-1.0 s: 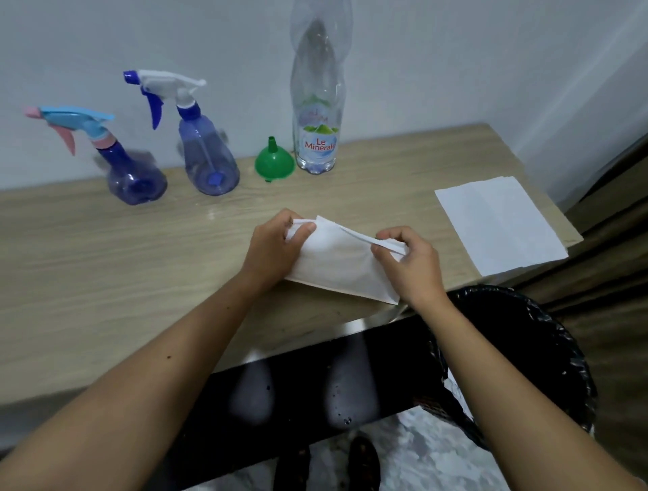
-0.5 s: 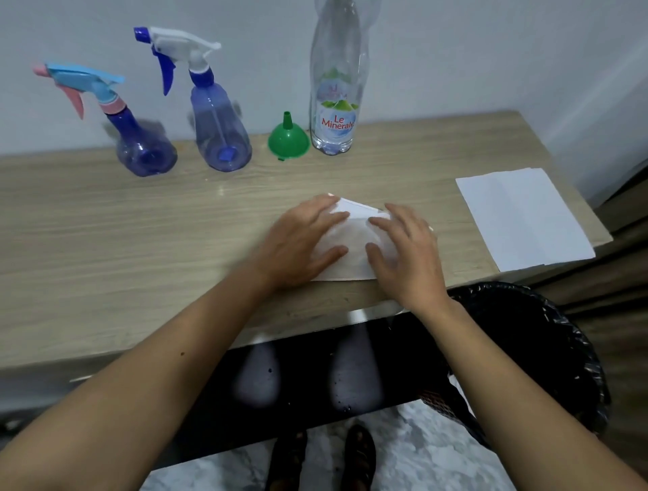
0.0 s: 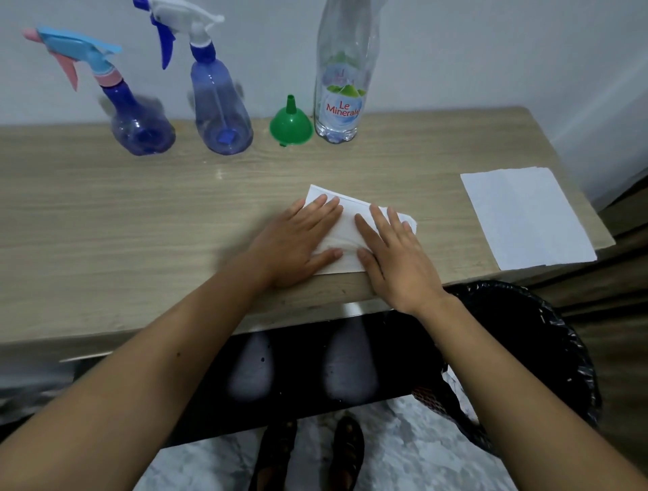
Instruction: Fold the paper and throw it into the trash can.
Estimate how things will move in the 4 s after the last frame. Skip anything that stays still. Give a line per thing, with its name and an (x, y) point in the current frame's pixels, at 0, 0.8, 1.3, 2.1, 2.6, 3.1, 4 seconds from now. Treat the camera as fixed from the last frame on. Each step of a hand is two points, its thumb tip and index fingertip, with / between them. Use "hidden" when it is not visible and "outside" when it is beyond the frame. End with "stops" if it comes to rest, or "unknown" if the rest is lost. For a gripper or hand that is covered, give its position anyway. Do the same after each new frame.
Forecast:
folded white paper tissue: (351, 231) (176, 261) (124, 226) (219, 185) (330, 183) (374, 198) (403, 286)
left hand: (340, 249)/(337, 205) (161, 283)/(152, 237) (105, 244)/(102, 196) (206, 198)/(204, 167) (321, 195)/(315, 164) (366, 210)/(358, 178) (380, 302)/(396, 285)
right hand: (363, 250)/(362, 218) (191, 275)/(190, 242) (134, 235)/(134, 203) (234, 194)/(228, 167) (345, 198)/(339, 175) (390, 212)/(383, 188) (436, 309)/(424, 292)

